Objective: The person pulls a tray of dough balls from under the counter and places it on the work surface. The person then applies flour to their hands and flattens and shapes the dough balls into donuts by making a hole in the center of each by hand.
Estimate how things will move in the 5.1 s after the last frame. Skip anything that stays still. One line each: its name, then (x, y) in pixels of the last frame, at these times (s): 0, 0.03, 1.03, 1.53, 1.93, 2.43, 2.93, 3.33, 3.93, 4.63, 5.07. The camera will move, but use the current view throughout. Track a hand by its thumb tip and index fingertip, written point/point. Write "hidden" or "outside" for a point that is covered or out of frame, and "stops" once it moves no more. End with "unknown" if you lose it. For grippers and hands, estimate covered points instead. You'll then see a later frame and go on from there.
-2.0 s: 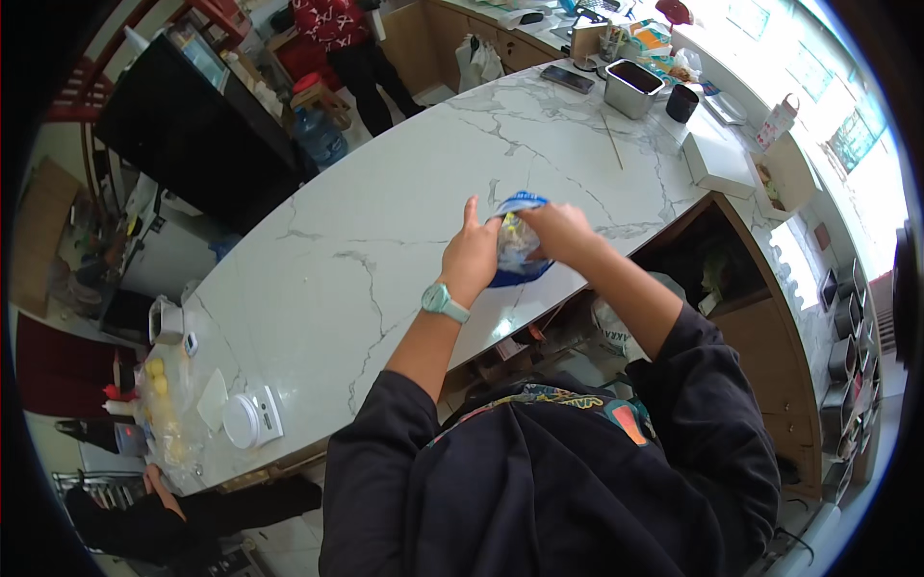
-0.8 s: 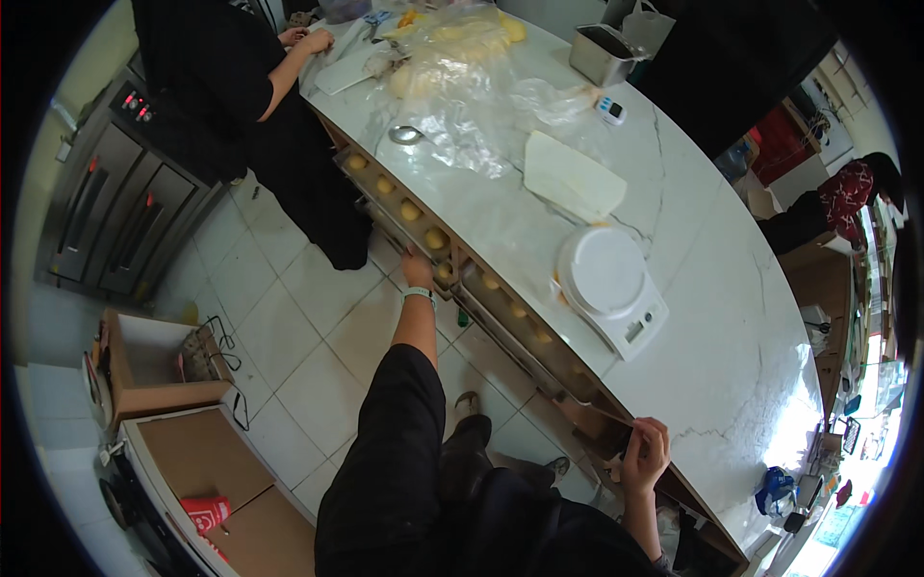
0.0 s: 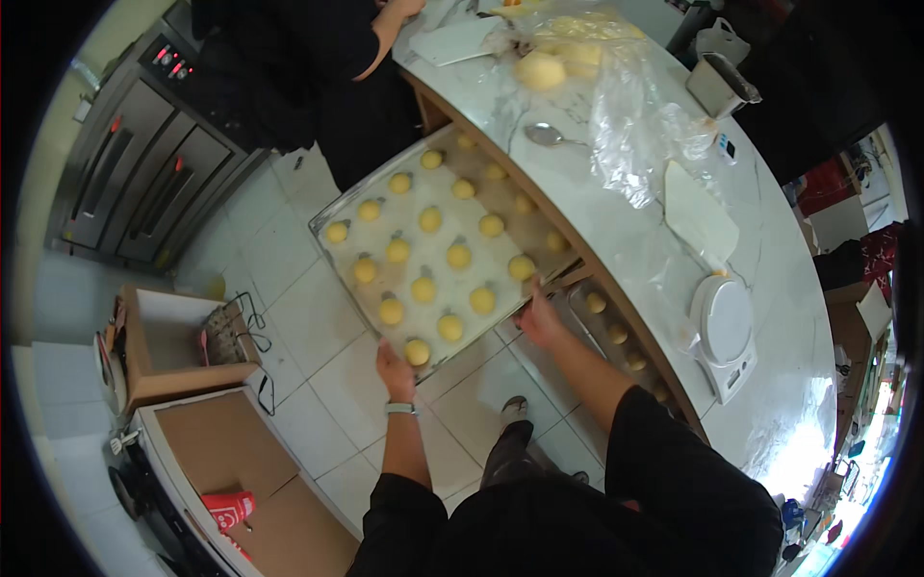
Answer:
metal baking tray: (440, 245) (433, 248) outside (757, 483) (767, 426) (783, 435) (788, 414) stops
left hand: (384, 337)/(395, 333) (375, 348)/(386, 344) outside (588, 551)/(582, 529) (665, 504)/(656, 483) (709, 499)/(698, 501) (723, 490)/(715, 496) (758, 539)/(751, 536) outside (770, 436)/(774, 421) (726, 371)/(716, 367)
right hand: (528, 283)/(508, 290) (532, 274)/(509, 277) (659, 505)/(631, 503) (769, 505)/(752, 483) (774, 556)/(773, 525) unknown

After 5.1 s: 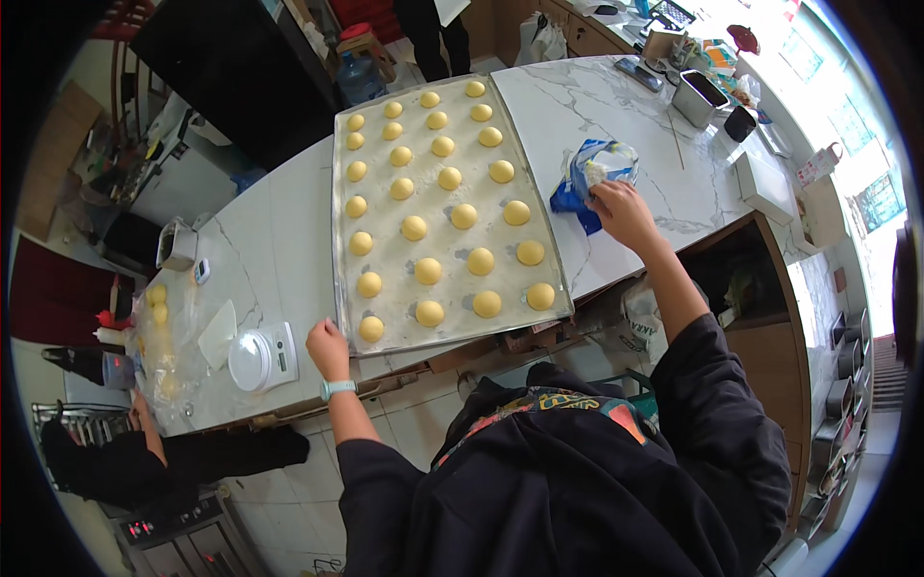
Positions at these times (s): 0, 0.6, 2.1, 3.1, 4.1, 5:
blue flour bag: (595, 179) (599, 202) stops
yellow dough piece: (540, 296) (540, 296) (542, 295) (512, 271) (520, 269) (530, 299)
left hand: (330, 316)/(330, 322) (345, 318)/(337, 317) (426, 309)/(450, 296) (511, 277)/(515, 271) (504, 273)/(504, 254) (505, 274)/(517, 271)
right hand: (593, 200)/(594, 192) (597, 195)/(593, 185) (562, 305)/(551, 294) (517, 310)/(524, 274) (535, 276)/(530, 253) (542, 290)/(534, 265)

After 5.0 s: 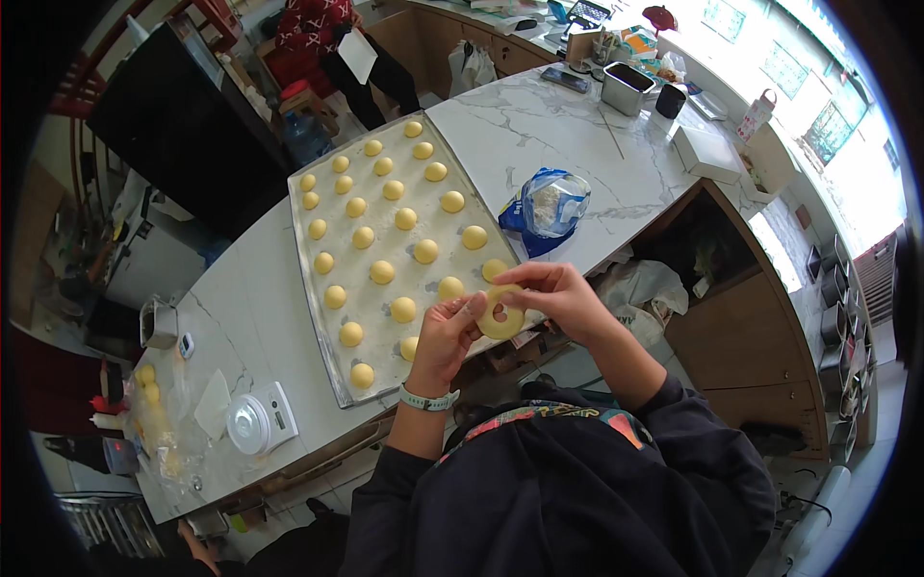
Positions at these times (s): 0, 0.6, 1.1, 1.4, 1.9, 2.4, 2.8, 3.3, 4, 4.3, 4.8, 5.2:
yellow dough piece: (466, 327) (466, 327) (466, 327) (466, 327) (466, 327) (466, 327) (466, 327) (466, 329) (465, 331) (466, 327) (466, 327) (433, 337)
left hand: (472, 294)/(483, 290) (477, 299)/(486, 296) (480, 297)/(488, 293) (478, 298)/(488, 295) (457, 290)/(464, 281) (414, 323)/(425, 316) (413, 328)/(424, 322) (394, 335)/(444, 317) (374, 358)/(394, 339) (377, 361)/(396, 343) (429, 354)/(455, 352) (438, 343)/(440, 337)
right hand: (509, 301)/(497, 280) (507, 304)/(496, 278) (507, 302)/(499, 258) (507, 303)/(499, 257) (509, 301)/(499, 286) (563, 199)/(556, 189) (554, 221)/(546, 211) (473, 367)/(466, 324) (477, 338)/(465, 310) (488, 328)/(476, 323) (475, 340)/(472, 322) (454, 362)/(448, 334)

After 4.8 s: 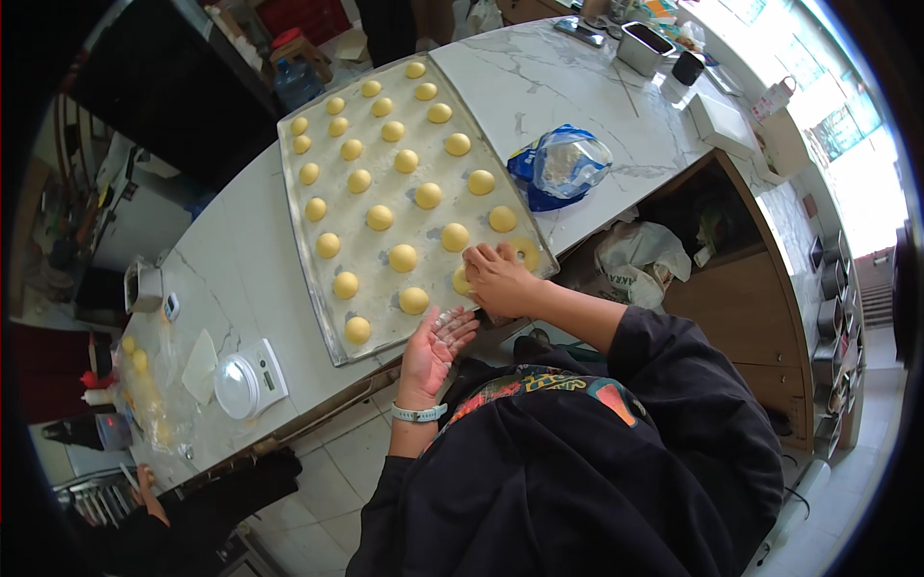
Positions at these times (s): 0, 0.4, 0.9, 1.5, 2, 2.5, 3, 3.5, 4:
yellow dough piece: (466, 278) (433, 289) (434, 278) (463, 285) (467, 284) (471, 288) (472, 291) (470, 288) (473, 299)
left hand: (427, 306)/(454, 305) (438, 295)/(439, 288) (431, 277)/(437, 270) (442, 278)/(445, 269) (436, 271)/(450, 272) (446, 278)/(458, 275) (447, 279)/(457, 276) (448, 273)/(458, 272) (460, 275)/(469, 274)
right hand: (476, 292)/(473, 273) (455, 316)/(448, 285) (454, 299)/(448, 265) (468, 274)/(463, 229) (479, 273)/(475, 222) (486, 272)/(485, 219) (488, 277)/(487, 219) (486, 275)/(484, 219) (481, 289)/(470, 236)

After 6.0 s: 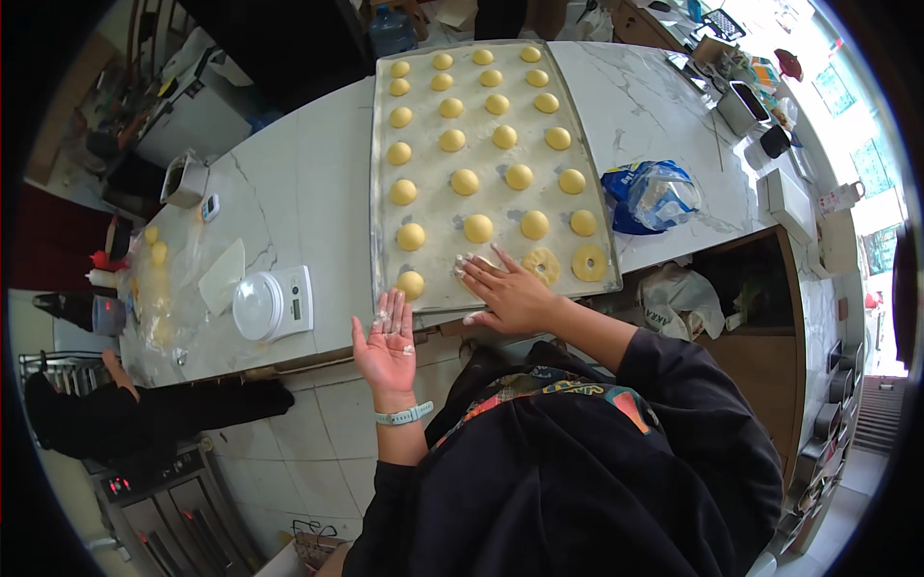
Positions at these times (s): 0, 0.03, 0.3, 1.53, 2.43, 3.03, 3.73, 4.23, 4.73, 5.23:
yellow dough piece: (475, 274) (474, 272) (474, 274) (465, 265) (463, 268) (443, 290) (425, 290) (430, 297) (440, 304) (445, 311)
left hand: (351, 311)/(387, 287) (353, 313)/(386, 291) (374, 313)/(397, 294) (442, 266)/(456, 265) (457, 266)/(458, 253) (425, 273)/(431, 263) (406, 272)/(415, 266) (407, 275)/(418, 273) (422, 277)/(432, 273) (427, 278)/(437, 282)
right hand: (471, 315)/(462, 266) (472, 316)/(463, 267) (477, 303)/(468, 262) (451, 289)/(459, 270) (469, 274)/(474, 246) (449, 286)/(444, 263) (441, 288)/(433, 270) (441, 293)/(437, 275) (452, 292)/(443, 273) (453, 291)/(447, 271)

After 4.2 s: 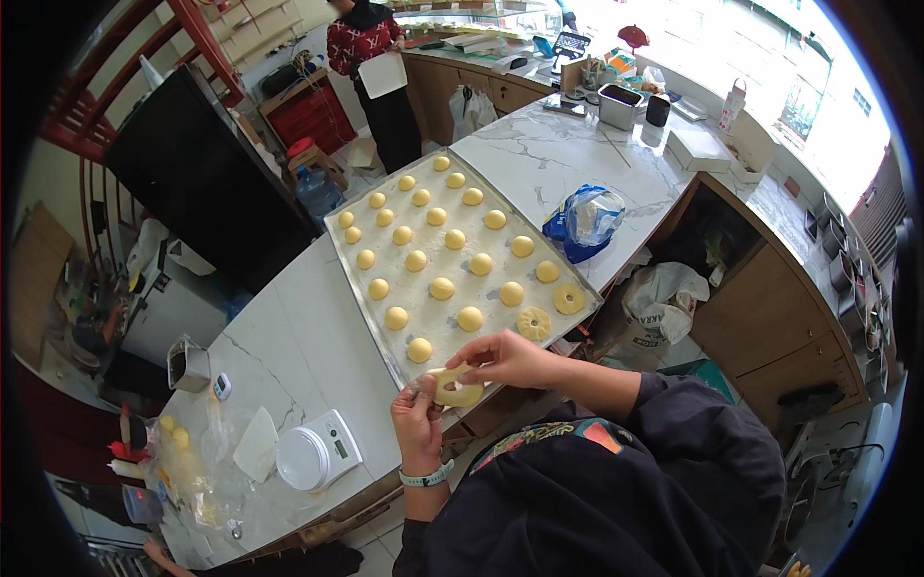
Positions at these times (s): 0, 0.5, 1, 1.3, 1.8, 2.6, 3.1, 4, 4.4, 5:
yellow dough piece: (455, 387) (467, 388) (473, 392) (471, 392) (469, 378) (506, 353) (511, 342) (508, 352) (516, 368) (489, 355)
left hand: (429, 378)/(437, 373) (442, 373)/(448, 368) (446, 372)/(455, 373) (447, 374)/(457, 375) (450, 373)/(457, 368) (490, 342)/(492, 339) (493, 334)/(494, 330) (494, 346)/(495, 345) (504, 353)/(507, 352) (482, 376)/(455, 363)
right hand: (463, 377)/(453, 366) (471, 373)/(457, 363) (472, 372)/(459, 360) (473, 374)/(459, 363) (475, 363)/(464, 350) (510, 342)/(493, 332) (524, 328)/(509, 320) (517, 335)/(500, 327) (519, 366)/(498, 357) (516, 309)/(501, 294)

